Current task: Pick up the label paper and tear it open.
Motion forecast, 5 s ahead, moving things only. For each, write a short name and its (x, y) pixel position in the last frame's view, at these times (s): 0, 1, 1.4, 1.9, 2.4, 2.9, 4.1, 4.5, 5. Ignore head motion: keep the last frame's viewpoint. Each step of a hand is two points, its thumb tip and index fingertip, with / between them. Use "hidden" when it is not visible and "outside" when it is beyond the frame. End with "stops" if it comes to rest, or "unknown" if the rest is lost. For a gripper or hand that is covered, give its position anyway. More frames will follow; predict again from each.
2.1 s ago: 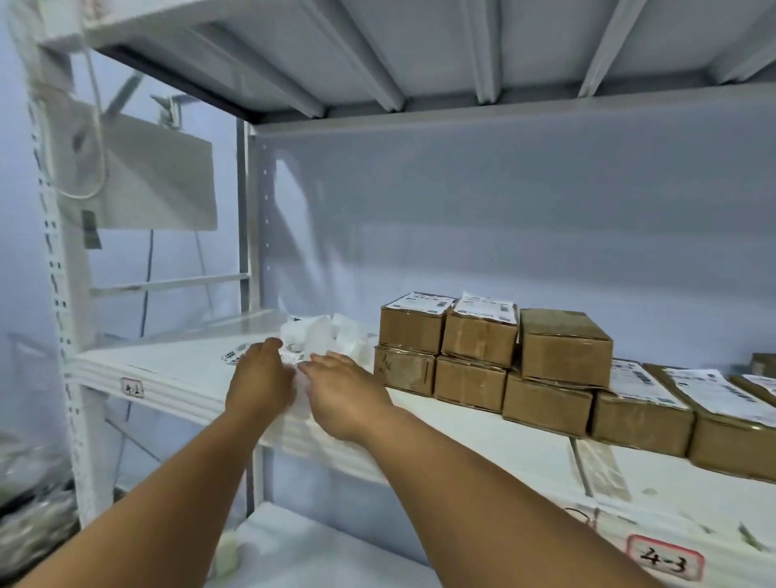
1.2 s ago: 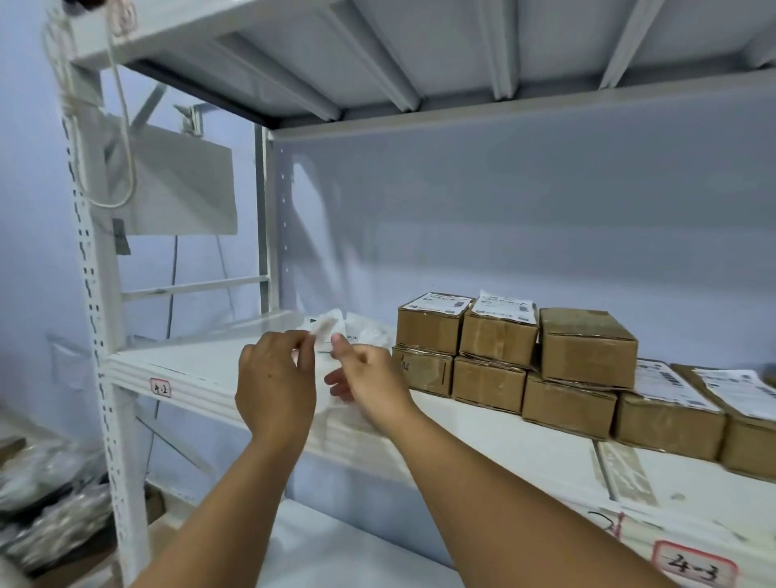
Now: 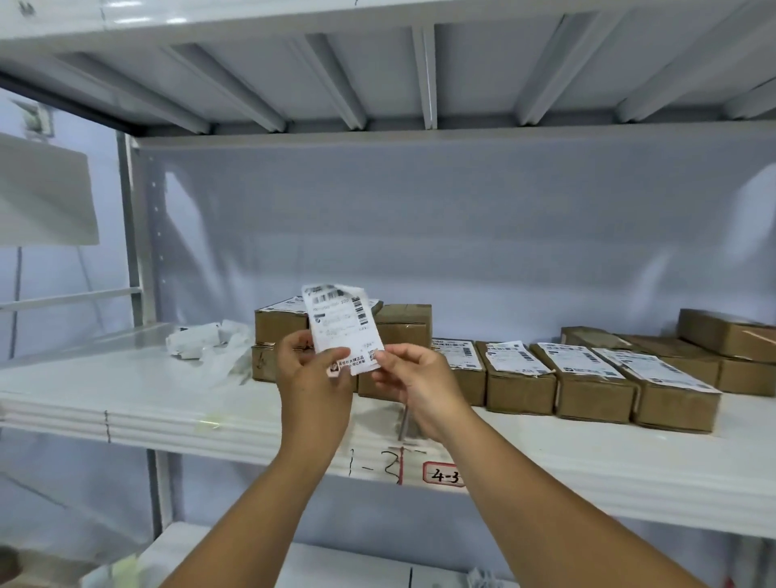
white printed shipping label: (343, 329) (316, 378) (342, 373) (349, 369) (360, 368) (356, 379) (338, 376) (319, 382) (299, 390)
translucent label backing sheet: hidden hidden hidden hidden hidden hidden (359, 382) (354, 392) (345, 397)
left hand: (340, 367)/(344, 352) (351, 392)/(359, 393) (344, 390)/(352, 393) (346, 381)/(354, 391) (351, 374)/(357, 388) (332, 364)/(335, 377) (321, 353)/(320, 362) (295, 358)/(299, 364) (277, 359)/(278, 370)
right hand: (373, 356)/(373, 352) (357, 397)/(349, 387) (375, 396)/(376, 380) (354, 377)/(363, 401) (362, 373)/(367, 396) (359, 378)/(369, 398) (330, 385)/(332, 407) (339, 402)/(342, 409) (343, 398)/(353, 407)

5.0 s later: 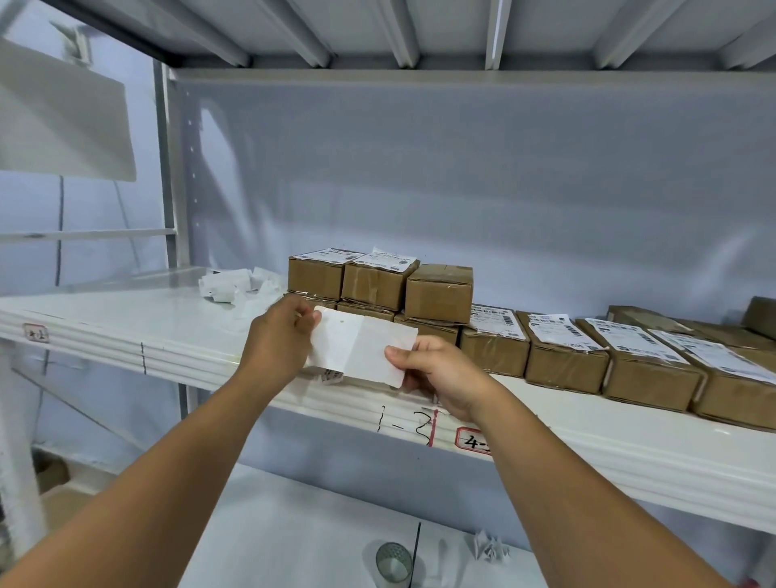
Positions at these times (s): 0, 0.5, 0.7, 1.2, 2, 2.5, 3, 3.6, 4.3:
white printed shipping label: (332, 341) (306, 323) (216, 324) (232, 297) (156, 296) (192, 310) (278, 312) (335, 312) (453, 263)
translucent label backing sheet: (380, 352) (402, 331) (402, 330) (338, 336) (253, 294) stops
left hand: (311, 307)/(312, 318) (263, 294)/(265, 305) (198, 295)/(200, 307) (198, 290)/(207, 295) (140, 310)/(156, 292) (177, 301)/(185, 301) (233, 294)/(251, 300) (280, 294)/(296, 298) (430, 224)/(439, 238)
right hand: (378, 352)/(388, 363) (420, 338)/(413, 330) (428, 336)/(424, 333) (355, 337)/(341, 294) (210, 285)/(197, 300) (212, 317)/(195, 334) (298, 306)/(300, 303) (379, 329)/(373, 301) (477, 286)/(480, 266)

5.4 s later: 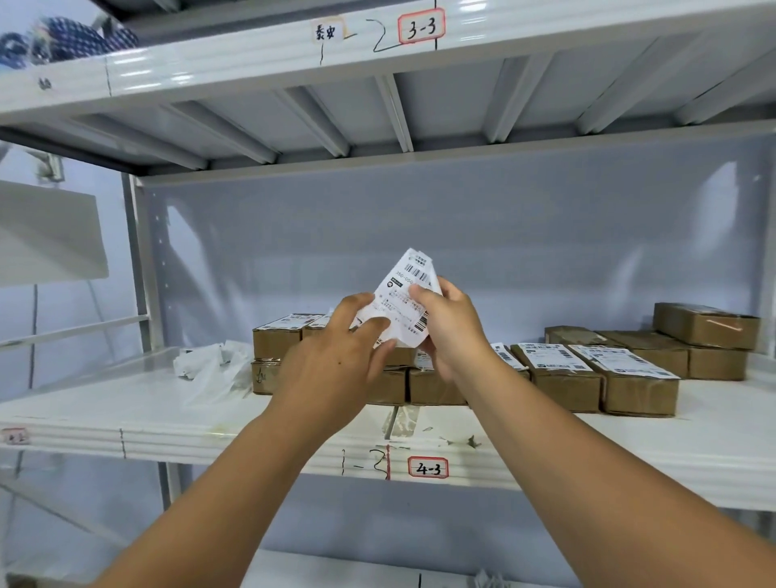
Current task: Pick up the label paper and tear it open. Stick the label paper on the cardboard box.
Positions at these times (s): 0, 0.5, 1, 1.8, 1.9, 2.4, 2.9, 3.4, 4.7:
white printed shipping label: (401, 298) (400, 295) (387, 291) (388, 311) (390, 312) (390, 312) (392, 312) (393, 322) (395, 322)
left hand: (392, 335)/(383, 325) (412, 333)/(391, 321) (390, 324)/(387, 316) (377, 329)/(384, 324) (379, 328)/(385, 325) (380, 327)/(385, 323) (379, 333)/(390, 326) (384, 340)/(396, 333) (398, 345)/(403, 329)
right hand: (411, 287)/(408, 282) (420, 290)/(405, 274) (403, 279)/(414, 281) (397, 307)/(393, 296) (399, 309)/(395, 297) (391, 312)/(394, 294) (390, 316)/(394, 293) (399, 317)/(403, 313) (413, 316)/(403, 308)

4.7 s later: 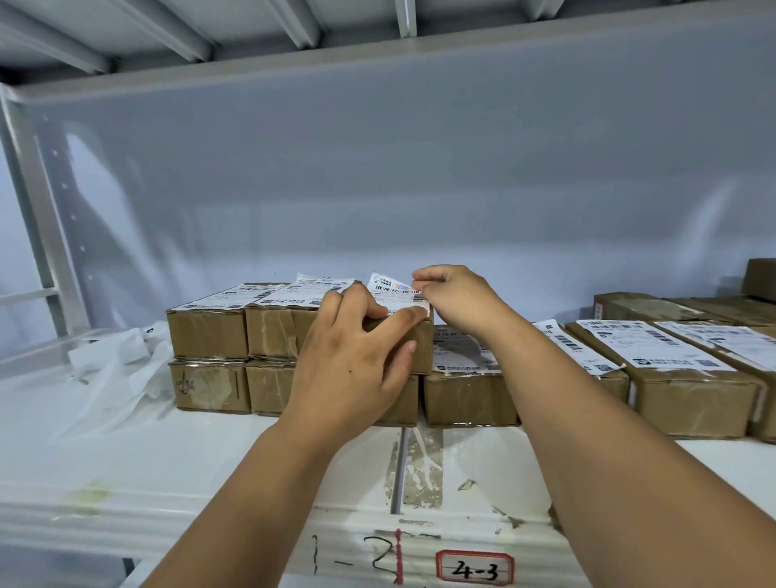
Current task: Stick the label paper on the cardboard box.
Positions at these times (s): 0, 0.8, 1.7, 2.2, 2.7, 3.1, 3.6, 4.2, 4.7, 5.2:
left hand: (406, 334)/(413, 305) (408, 338)/(419, 303) (395, 334)/(403, 315) (356, 307)/(354, 322) (352, 307)/(348, 308) (339, 313)/(348, 309) (367, 331)/(377, 302) (571, 312)/(579, 273) (765, 367)/(724, 365) outside/(719, 380)
right hand: (424, 284)/(407, 272) (384, 292)/(350, 286) (410, 299)/(387, 302) (389, 325)/(385, 291) (383, 339)/(381, 284) (389, 334)/(385, 286) (382, 330)/(388, 274) (636, 293)/(614, 289) outside outside

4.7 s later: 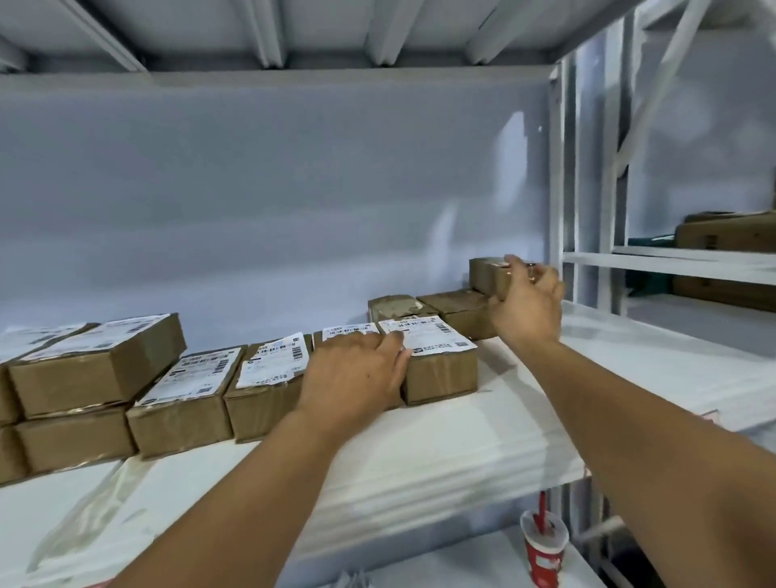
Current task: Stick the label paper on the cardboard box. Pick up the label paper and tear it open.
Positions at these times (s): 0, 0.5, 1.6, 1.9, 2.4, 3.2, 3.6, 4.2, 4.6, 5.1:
small cardboard box with red mark: (502, 278) (502, 279) (372, 252) (268, 301) (245, 345) (254, 346) (243, 336) stops
left hand: (405, 352)/(389, 354) (408, 354)/(387, 366) (315, 338)/(318, 329) (141, 391)/(150, 372) (95, 454)/(96, 376) outside/(11, 446) outside outside outside outside
right hand: (497, 294)/(511, 256) (500, 295)/(540, 256) (338, 276)/(391, 227) (184, 342)/(259, 276) (148, 395)/(173, 323) (3, 425)/outside outside outside outside outside

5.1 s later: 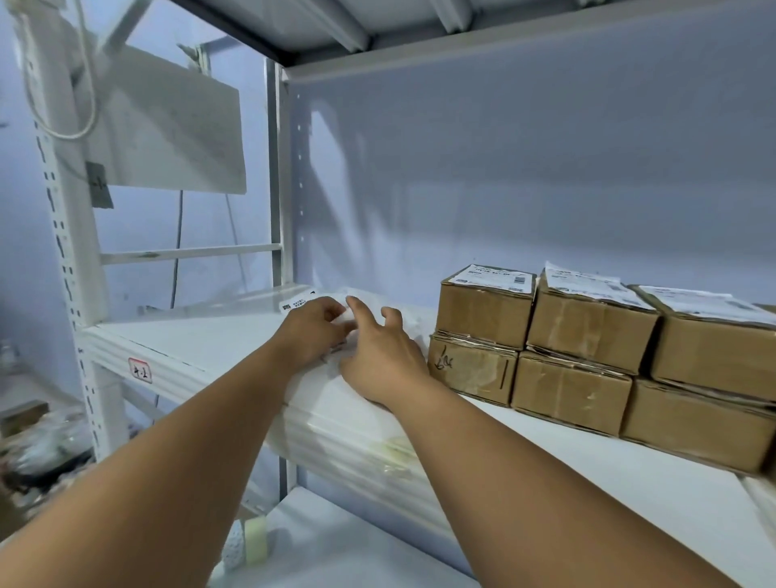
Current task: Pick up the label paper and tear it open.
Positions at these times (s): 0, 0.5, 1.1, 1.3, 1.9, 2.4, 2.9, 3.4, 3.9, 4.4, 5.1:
translucent label backing sheet: (370, 309) (353, 298) (335, 274) (363, 285) (362, 285) (343, 310) (336, 316) (344, 282) stops
white printed shipping label: (339, 318) (325, 291) (277, 267) (305, 284) (317, 298) (289, 295) (225, 247) (304, 271) (365, 272) (583, 281) outside
left hand: (348, 320)/(348, 322) (301, 285)/(300, 282) (248, 272)/(249, 255) (284, 281)/(292, 267) (303, 286)/(315, 283) (268, 285)/(279, 274) (208, 249)/(206, 235) (289, 271)/(306, 256) (381, 303)/(402, 304) (626, 362)/(602, 310) outside
right hand: (346, 354)/(347, 293) (343, 354)/(340, 323) (343, 356)/(345, 339) (339, 358)/(345, 299) (346, 305)/(372, 276) (367, 327)/(366, 328) (371, 355)/(366, 341) (344, 281)/(335, 292) (407, 308)/(395, 269) (632, 341)/(654, 300) outside

